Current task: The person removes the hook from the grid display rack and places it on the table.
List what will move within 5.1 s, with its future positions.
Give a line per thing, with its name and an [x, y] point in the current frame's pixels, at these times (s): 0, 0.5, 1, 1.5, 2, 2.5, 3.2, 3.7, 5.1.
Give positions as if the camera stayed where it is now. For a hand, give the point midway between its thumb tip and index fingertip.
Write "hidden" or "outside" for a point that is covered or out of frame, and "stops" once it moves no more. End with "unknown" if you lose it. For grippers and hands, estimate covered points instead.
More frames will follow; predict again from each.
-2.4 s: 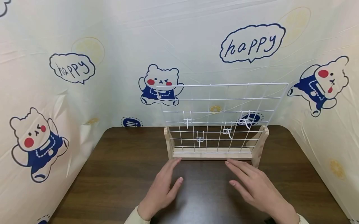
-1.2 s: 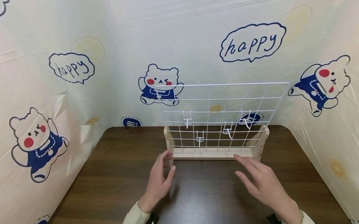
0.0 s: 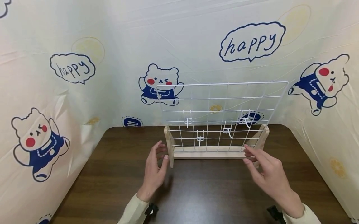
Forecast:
left hand: [160, 149] [159, 146] [160, 144] [160, 142] [160, 139] [160, 137] [160, 133] [159, 131] [161, 128]
right hand: [240, 153] [243, 151] [244, 149] [244, 146] [244, 142] [245, 139] [248, 138] [249, 135] [246, 129]

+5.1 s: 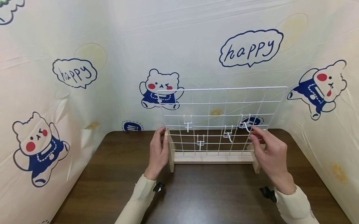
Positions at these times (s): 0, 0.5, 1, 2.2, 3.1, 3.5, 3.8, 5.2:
white metal display hook: [245, 124] [245, 124] [245, 124] [245, 125] [248, 123] [248, 123] [249, 125] [249, 132]
right hand: [246, 133] [244, 132] [242, 132] [242, 131] [245, 129] [245, 131] [247, 132] [247, 141]

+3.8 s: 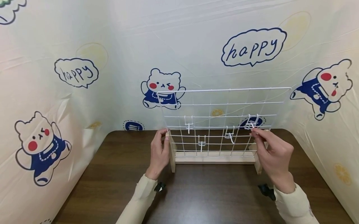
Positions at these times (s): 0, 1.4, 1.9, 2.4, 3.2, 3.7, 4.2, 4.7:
white metal display hook: [251, 125] [251, 132] [250, 135] [249, 137] [248, 142] [249, 146] [248, 147] [247, 151]
right hand: [249, 132] [250, 141] [249, 143] [248, 146] [247, 150] [247, 153] [246, 154] [246, 156]

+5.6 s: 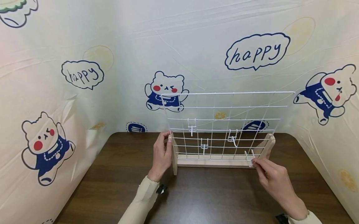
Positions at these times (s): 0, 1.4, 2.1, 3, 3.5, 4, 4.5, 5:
white metal display hook: [250, 159] [252, 165] [252, 167] [253, 172] [253, 173] stops
right hand: [249, 164] [250, 167] [250, 169] [251, 174] [251, 176] [251, 178] [250, 179] [248, 180]

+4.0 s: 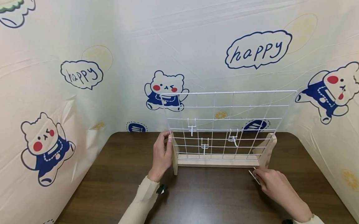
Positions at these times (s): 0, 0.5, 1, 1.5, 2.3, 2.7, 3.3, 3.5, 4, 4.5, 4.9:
right hand: [251, 178] [251, 179] [249, 180] [247, 183] [247, 187] [247, 189] [248, 191] [248, 191] [244, 186] [236, 179] [233, 177]

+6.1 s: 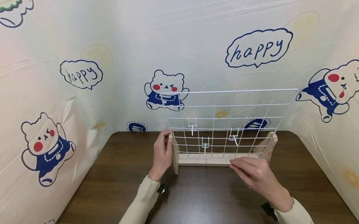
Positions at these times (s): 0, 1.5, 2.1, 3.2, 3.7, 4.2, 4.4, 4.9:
right hand: [226, 166] [214, 155] [210, 152] [200, 146] [194, 141] [189, 139] [188, 138] [186, 137]

